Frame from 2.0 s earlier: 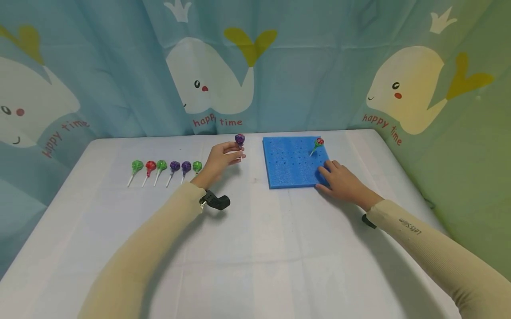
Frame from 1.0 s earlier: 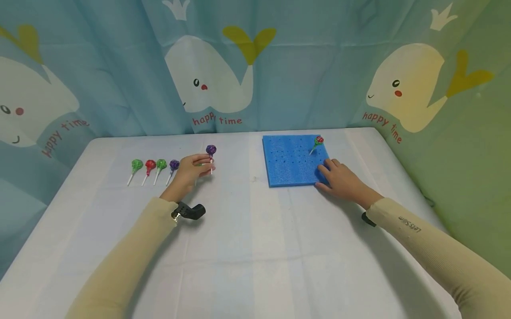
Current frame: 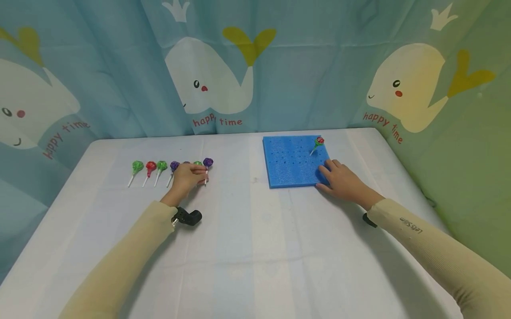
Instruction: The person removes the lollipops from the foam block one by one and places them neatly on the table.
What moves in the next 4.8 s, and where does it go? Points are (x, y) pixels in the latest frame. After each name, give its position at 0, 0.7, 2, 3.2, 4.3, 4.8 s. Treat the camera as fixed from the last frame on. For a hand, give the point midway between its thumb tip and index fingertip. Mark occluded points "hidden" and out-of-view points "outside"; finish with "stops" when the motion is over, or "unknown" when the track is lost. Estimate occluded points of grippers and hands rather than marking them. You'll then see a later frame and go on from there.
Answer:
left hand: (205, 173) (209, 175) (213, 162) (272, 146) (303, 141) (313, 143)

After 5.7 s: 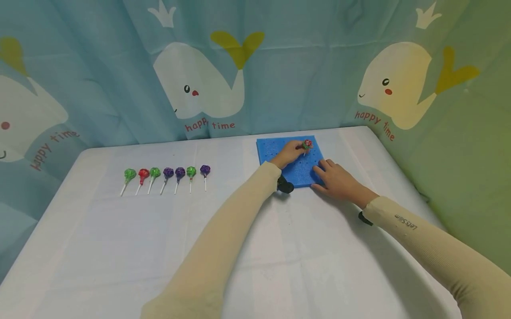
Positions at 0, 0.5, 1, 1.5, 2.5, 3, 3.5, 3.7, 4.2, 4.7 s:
green lollipop with red label: (307, 145) (304, 144) (297, 140) (291, 141) (249, 141) (231, 147) (220, 155) (219, 158) (216, 166) (217, 168)
left hand: (310, 148) (307, 148) (301, 143) (293, 145) (250, 147) (232, 154) (220, 163) (219, 166) (216, 174) (216, 176)

